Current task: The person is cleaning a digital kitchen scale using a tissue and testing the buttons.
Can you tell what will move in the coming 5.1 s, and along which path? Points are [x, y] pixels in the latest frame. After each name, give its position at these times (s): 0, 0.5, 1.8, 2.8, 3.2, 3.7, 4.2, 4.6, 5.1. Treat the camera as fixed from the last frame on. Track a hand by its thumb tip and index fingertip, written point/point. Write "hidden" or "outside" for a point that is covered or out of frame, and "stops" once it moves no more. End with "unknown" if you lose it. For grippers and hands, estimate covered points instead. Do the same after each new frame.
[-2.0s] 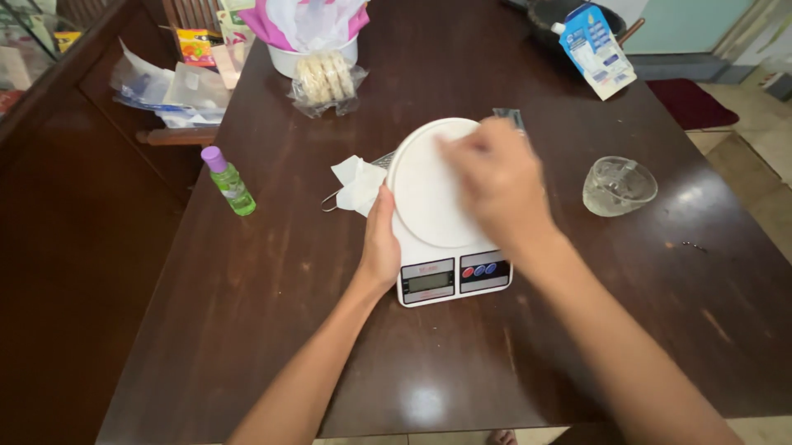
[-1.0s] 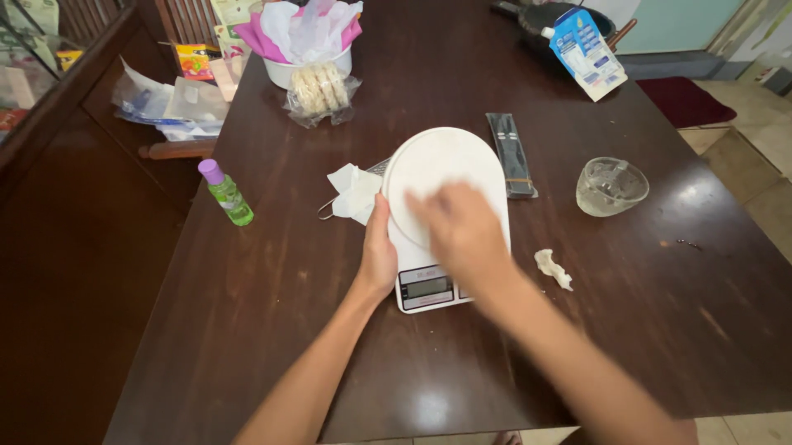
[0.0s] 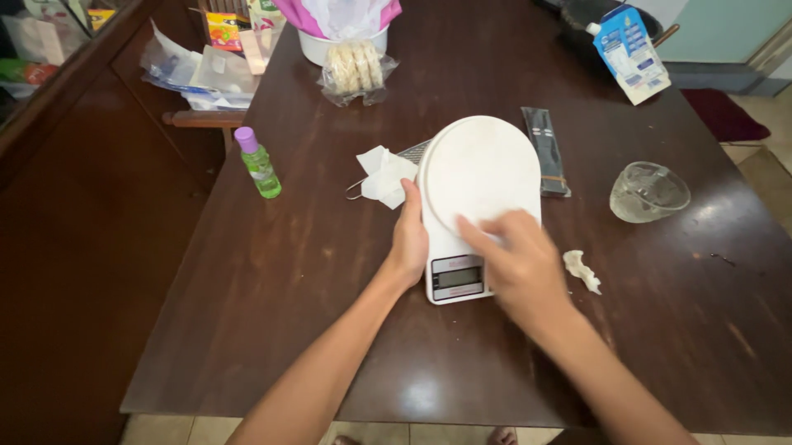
small folded white tissue: hidden hidden hidden [509, 252] [537, 153] [489, 126] [460, 242] [454, 223] [445, 209]
left hand: [402, 181]/[447, 168] [412, 183]/[453, 173] [421, 186]/[461, 179] [411, 185]/[450, 176] [409, 186]/[448, 177] [414, 187]/[453, 178] [408, 182]/[454, 173] [407, 182]/[441, 158] [491, 268]/[422, 138]
right hand: [495, 249]/[460, 219] [509, 153]/[489, 129] [503, 178]/[483, 148] [522, 249]/[504, 222] [531, 172]/[524, 155] [492, 157]/[474, 130] [487, 265]/[463, 235] [460, 236]/[459, 220] [455, 216]/[458, 206]

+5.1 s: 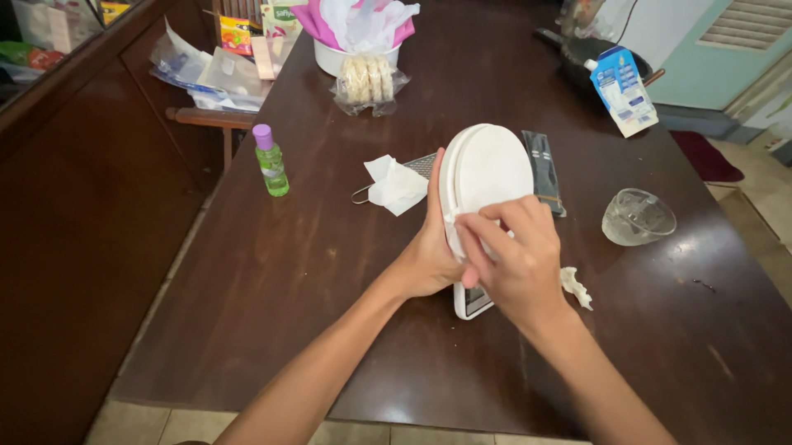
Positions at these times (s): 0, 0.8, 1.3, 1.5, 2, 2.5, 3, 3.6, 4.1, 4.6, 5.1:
white digital kitchen scale: [489, 216] [493, 239] [487, 266] [481, 280] [475, 303] [486, 289] [486, 293] [485, 292] [481, 292] [485, 283] [492, 281]
small folded white tissue: [454, 219] [475, 272] [532, 333] [540, 342] [528, 331] [488, 331] [516, 317] [527, 312] [519, 321] [500, 324] [509, 326]
left hand: [494, 278]/[434, 152] [429, 190]/[449, 173] [449, 206]/[428, 203] [447, 220]/[417, 210] [453, 286]/[437, 216] [440, 330]/[464, 208] [440, 331]/[458, 206] [439, 332]/[455, 207] [432, 326]/[453, 205] [430, 322]/[454, 205] [455, 326]/[468, 202]
right hand: [463, 227]/[467, 216] [480, 272]/[476, 260] [537, 328]/[538, 319] [548, 331]/[551, 323] [533, 326]/[534, 314] [474, 326]/[480, 311] [497, 308]/[510, 302] [506, 303]/[526, 284] [500, 309]/[518, 300] [481, 315]/[499, 302] [499, 316]/[515, 301]

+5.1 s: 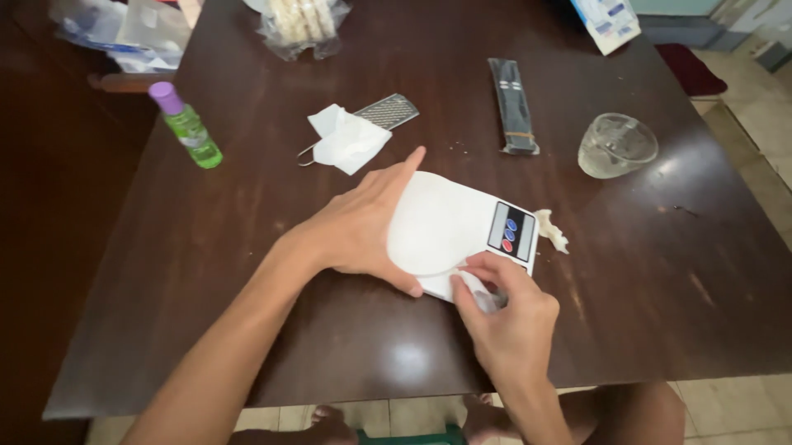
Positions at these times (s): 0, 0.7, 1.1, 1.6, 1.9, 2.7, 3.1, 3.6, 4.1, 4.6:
small folded white tissue: [475, 289] [465, 292] [509, 227] [488, 274] [445, 285] [398, 276] [453, 298] [459, 286] [468, 289] [461, 321]
left hand: [413, 297]/[416, 150] [413, 296]/[420, 152] [405, 295]/[423, 160] [409, 294]/[423, 158] [404, 294]/[420, 156] [384, 299]/[416, 153] [386, 288]/[410, 152] [404, 289]/[419, 152] [390, 286]/[409, 148] [408, 287]/[416, 144]
right hand: [463, 279]/[480, 260] [454, 282]/[469, 262] [498, 230]/[500, 217] [496, 293]/[481, 271] [470, 308]/[452, 282] [413, 311]/[400, 279] [470, 312]/[456, 285] [475, 297]/[458, 272] [480, 293]/[470, 271] [500, 341]/[466, 310]

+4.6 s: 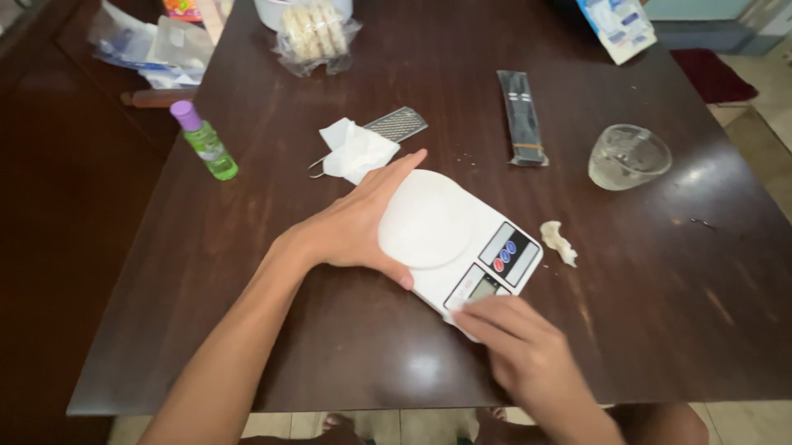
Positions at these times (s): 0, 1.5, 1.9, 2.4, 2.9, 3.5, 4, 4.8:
small folded white tissue: [458, 324] [413, 295] [428, 306] [448, 309] [448, 312] [493, 284] [436, 271] [456, 312]
left hand: [407, 289]/[417, 151] [419, 276]/[410, 148] stops
right hand: [497, 346]/[462, 313] [442, 319]/[419, 299] [445, 328]/[434, 308] [458, 336]/[450, 314] [467, 342]/[454, 314] [508, 295]/[499, 279] [443, 300]/[430, 275] [480, 344]/[460, 314]

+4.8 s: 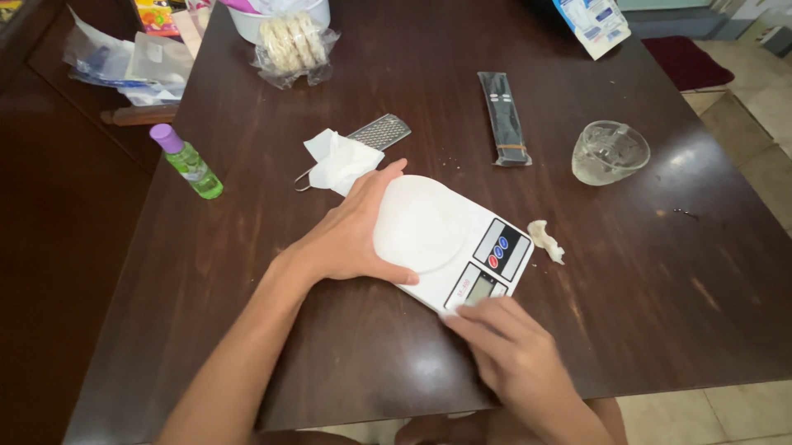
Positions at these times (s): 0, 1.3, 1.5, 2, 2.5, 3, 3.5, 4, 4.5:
small folded white tissue: [448, 316] [504, 299] [470, 265] [485, 276] [493, 309] [482, 311] [440, 318] [504, 319] [466, 316]
left hand: [409, 282]/[398, 161] [411, 280]/[398, 159] [410, 280]/[398, 160] [409, 280]/[397, 156] [409, 278]/[398, 157] [411, 277]/[398, 159] [407, 282]/[389, 165] [407, 283]/[399, 160] [408, 295]/[383, 154]
right hand: [473, 347]/[452, 318] [517, 315]/[501, 298] [487, 281]/[471, 264] [503, 287]/[484, 271] [521, 325]/[495, 307] [516, 332]/[487, 308] [476, 356]/[442, 324] [532, 356]/[501, 328] [490, 332]/[468, 307]

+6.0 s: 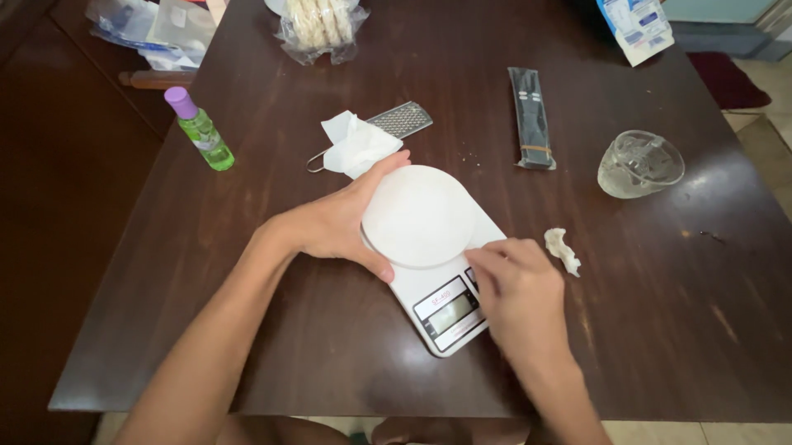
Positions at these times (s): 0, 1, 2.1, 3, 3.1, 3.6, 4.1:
small folded white tissue: [469, 256] [435, 287] [412, 274] [425, 286] [427, 286] [474, 277] [473, 269]
left hand: [386, 282]/[403, 155] [383, 282]/[399, 153] [386, 280]/[398, 151] [386, 279]/[399, 152] [388, 279]/[399, 152] [430, 280]/[424, 139] [419, 274]/[426, 139]
right hand: [478, 264]/[473, 251] [429, 290]/[428, 273] [429, 307]/[409, 277] [435, 312]/[420, 275] [436, 312]/[421, 275] [485, 297]/[468, 264] [484, 284]/[467, 258]

